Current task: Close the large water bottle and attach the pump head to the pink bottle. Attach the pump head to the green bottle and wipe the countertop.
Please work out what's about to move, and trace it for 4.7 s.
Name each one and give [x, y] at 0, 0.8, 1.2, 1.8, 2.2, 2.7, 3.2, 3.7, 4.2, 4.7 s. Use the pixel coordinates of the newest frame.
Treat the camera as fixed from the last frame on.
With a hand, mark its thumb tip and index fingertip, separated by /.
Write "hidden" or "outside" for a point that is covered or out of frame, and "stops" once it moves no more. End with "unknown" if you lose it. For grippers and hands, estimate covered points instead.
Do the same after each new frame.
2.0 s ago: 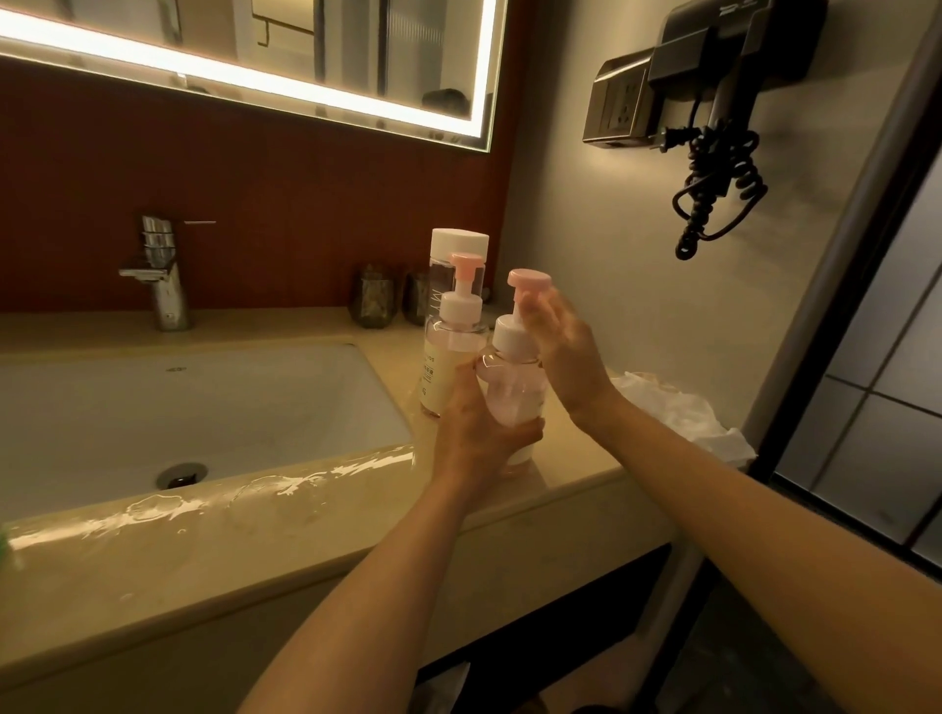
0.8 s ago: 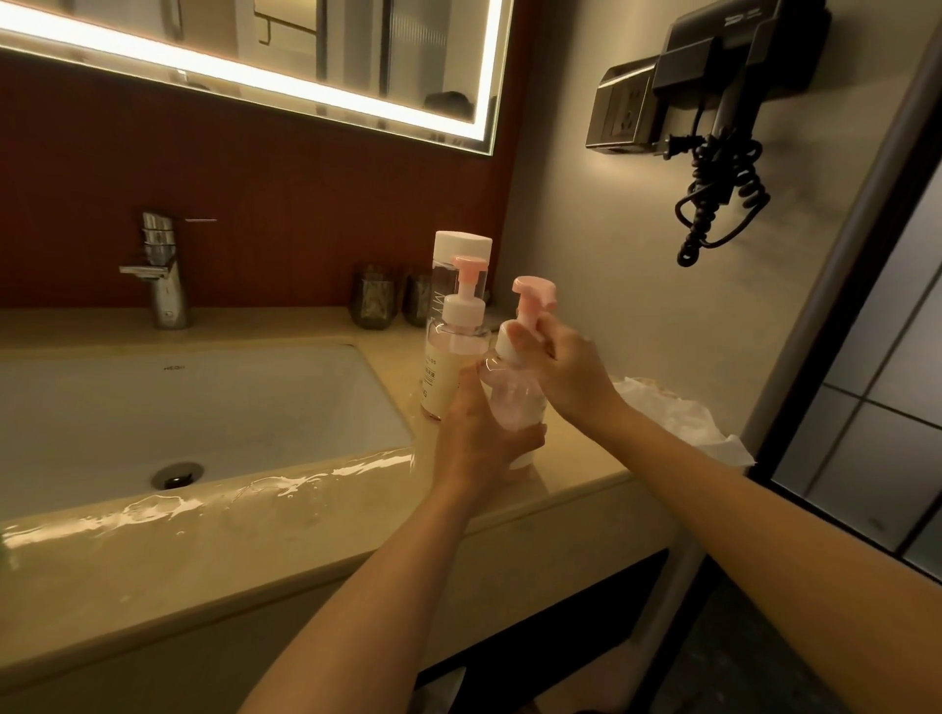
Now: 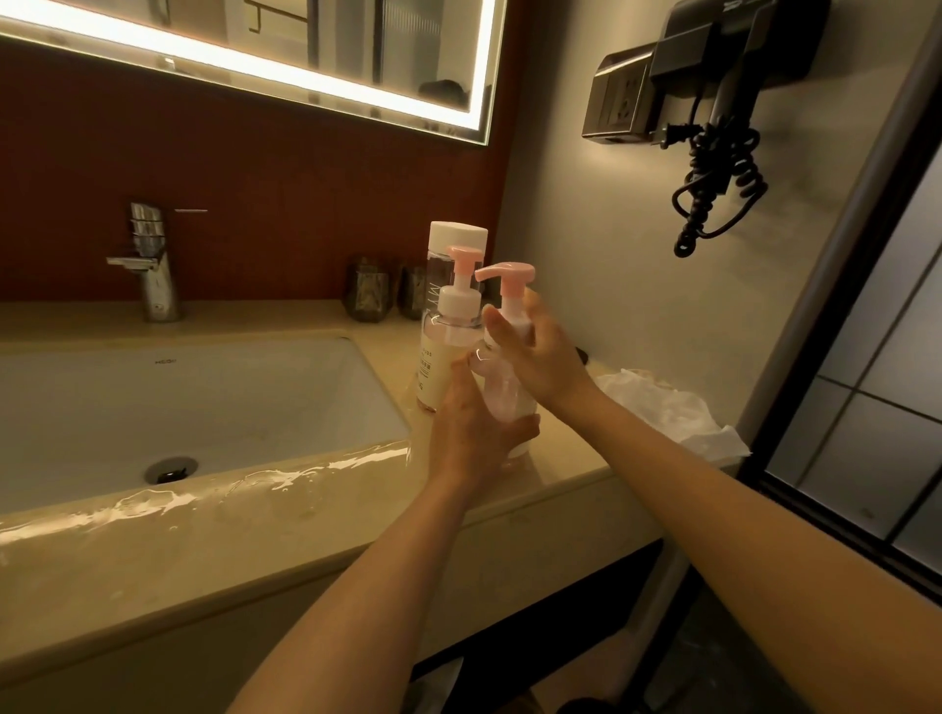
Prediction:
left hand: [543, 413]/[482, 347] [540, 411]/[476, 345] [545, 409]/[478, 346] [541, 412]/[478, 347] [541, 411]/[479, 348] [541, 411]/[479, 346] [539, 405]/[476, 347] [545, 408]/[476, 342] [355, 376]/[302, 327] outside
right hand: [485, 309]/[501, 281] [504, 321]/[516, 302] [493, 320]/[509, 304] [486, 315]/[515, 310] [501, 321]/[511, 304] [495, 320]/[515, 309] [496, 316]/[512, 303] [490, 312]/[515, 299] [401, 326]/[419, 320] outside/[19, 403]

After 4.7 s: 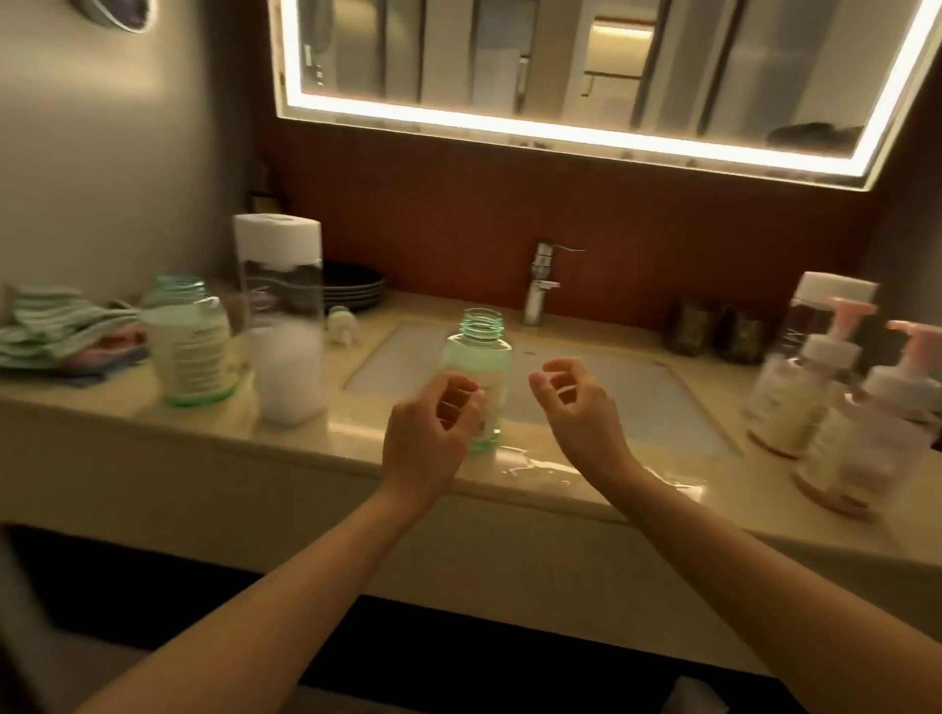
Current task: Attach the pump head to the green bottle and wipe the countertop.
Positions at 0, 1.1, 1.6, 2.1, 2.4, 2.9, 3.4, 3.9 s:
green soap bottle: [477, 375] [386, 365] [378, 359] stops
green pump head: [341, 325] [341, 325] [339, 317] [354, 316] [402, 249] [436, 179] [379, 288] [380, 284]
left hand: [480, 392]/[474, 388] [410, 408]/[371, 353] [403, 403]/[363, 357] stops
right hand: [530, 369]/[541, 360] [413, 293]/[417, 310] [327, 324]/[334, 313] [344, 320]/[347, 315] [387, 251]/[402, 236] [414, 171]/[446, 158] [356, 311]/[376, 281] [354, 294]/[362, 279]

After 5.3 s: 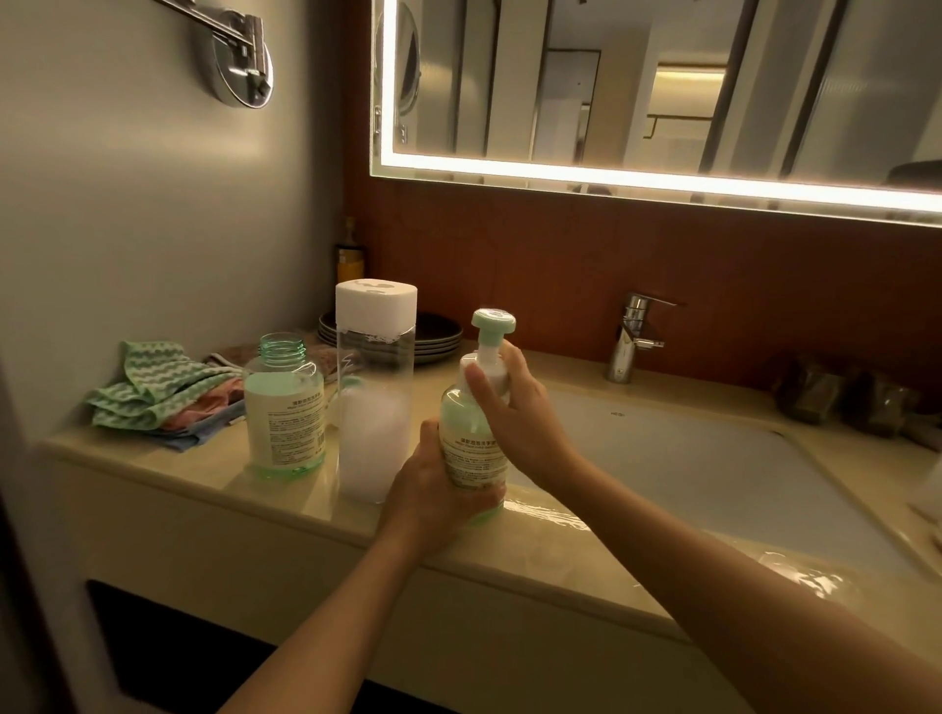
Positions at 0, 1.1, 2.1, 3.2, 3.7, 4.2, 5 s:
right hand: [465, 365]/[477, 337] [467, 354]/[473, 354] [488, 353]/[477, 347] [470, 363]/[479, 353] [483, 363]/[489, 355] [482, 355]/[475, 355] [458, 355]/[485, 354]

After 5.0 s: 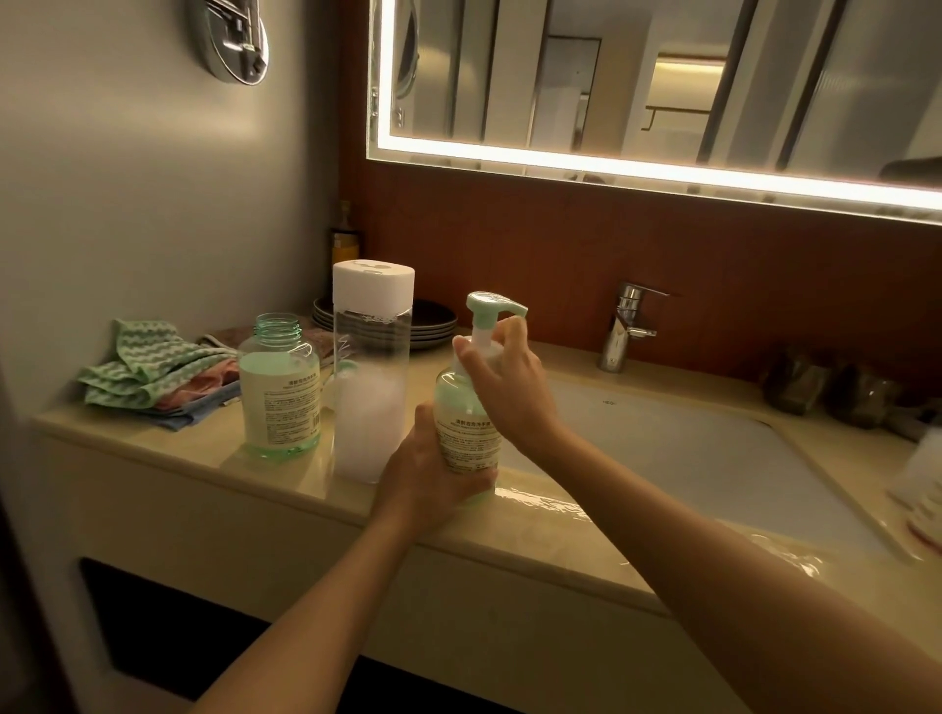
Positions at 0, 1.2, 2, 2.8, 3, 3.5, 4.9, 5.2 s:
green soap bottle: [467, 425] [466, 428] [460, 428] [460, 429] [461, 428] [464, 430] [408, 368] [396, 358]
green pump head: [481, 336] [477, 335] [474, 335] [478, 339] [478, 336] [479, 340] [426, 298] [418, 291]
left hand: [497, 469]/[448, 414] [497, 469]/[449, 415] [498, 468]/[446, 417] [496, 466]/[448, 410] [496, 466]/[447, 412] [497, 467]/[445, 412] [397, 412]/[390, 384] [331, 405]/[331, 401]
right hand: [454, 338]/[481, 337] [450, 330]/[466, 320] [453, 340]/[477, 306] [479, 352]/[495, 323] [468, 345]/[487, 316] [447, 389]/[497, 330] [396, 355]/[442, 323] [425, 347]/[437, 352]

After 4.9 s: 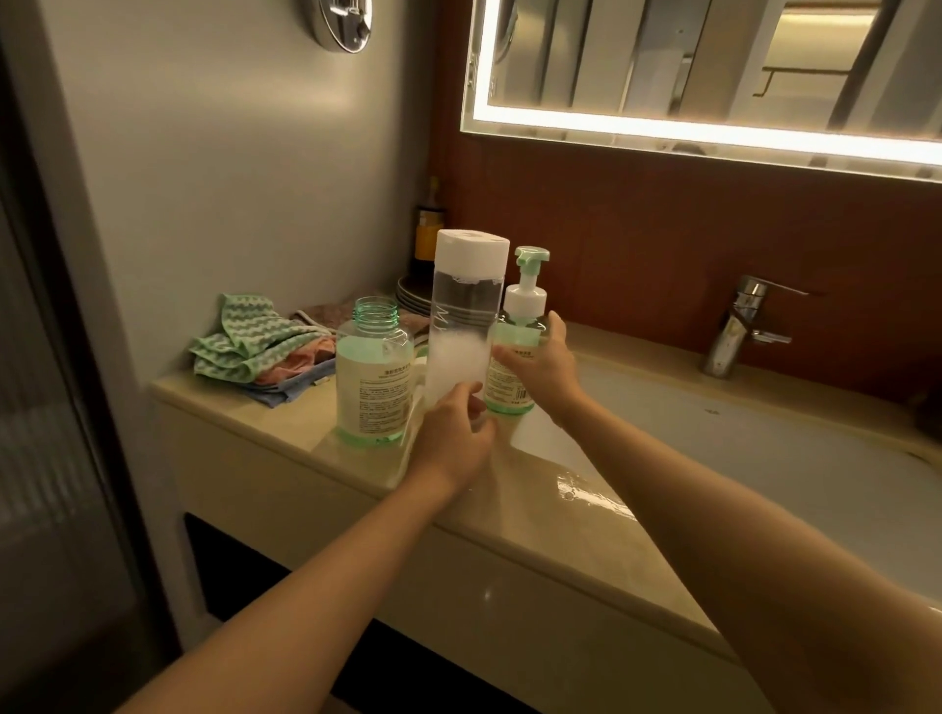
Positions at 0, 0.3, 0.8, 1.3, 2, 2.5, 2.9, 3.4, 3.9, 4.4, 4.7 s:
green soap bottle: [374, 375] [374, 375] [374, 375] [347, 377] [368, 397] [499, 414] [512, 414] [513, 414] [508, 422] stops
green pump head: [421, 365] [421, 365] [421, 365] [418, 369] [434, 185] [586, 234] [614, 258] [541, 273] [528, 311] stops
left hand: [490, 410]/[482, 379] [429, 402]/[429, 397] [383, 400]/[319, 333] [380, 409]/[323, 339] [404, 432]/[346, 355] [532, 453]/[471, 370] [546, 457]/[485, 371] stops
right hand: [489, 347]/[538, 314] [526, 342]/[538, 348] [415, 389]/[419, 425] [389, 411]/[387, 408] [409, 285]/[404, 293] [525, 319]/[522, 330] [524, 321]/[533, 335] [496, 311]/[531, 269] [484, 340]/[515, 304] [501, 321]/[500, 324] [508, 317]/[532, 326]

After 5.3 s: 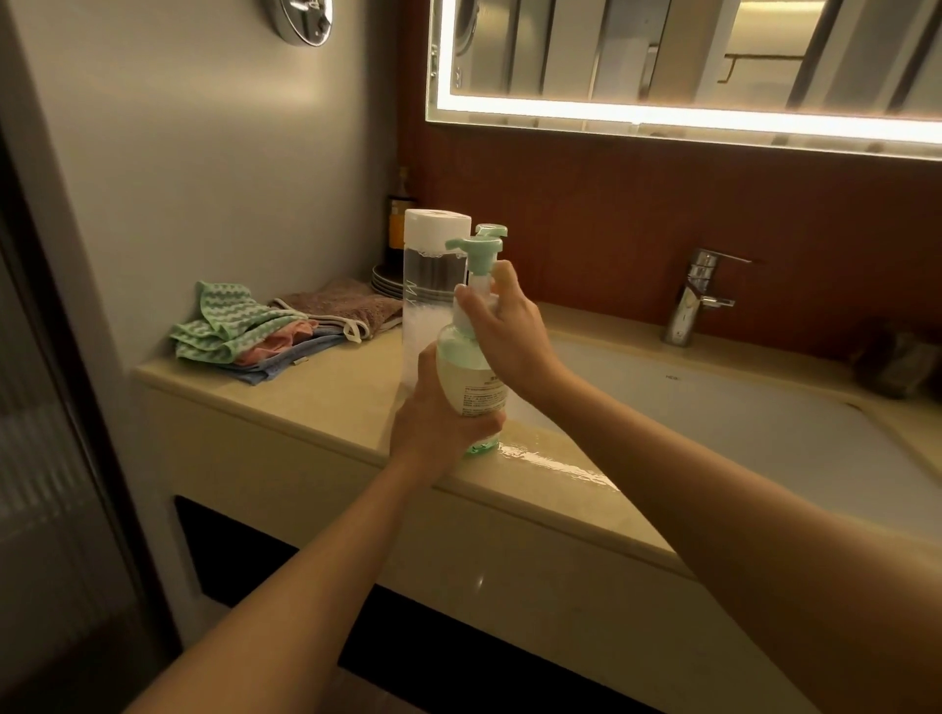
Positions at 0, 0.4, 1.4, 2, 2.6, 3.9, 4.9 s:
right hand: [456, 283]/[470, 281] [465, 276]/[485, 290] [471, 272]/[481, 304] [455, 283]/[470, 284] [454, 283]/[468, 276] [457, 293]/[477, 291] [467, 296]/[490, 296]

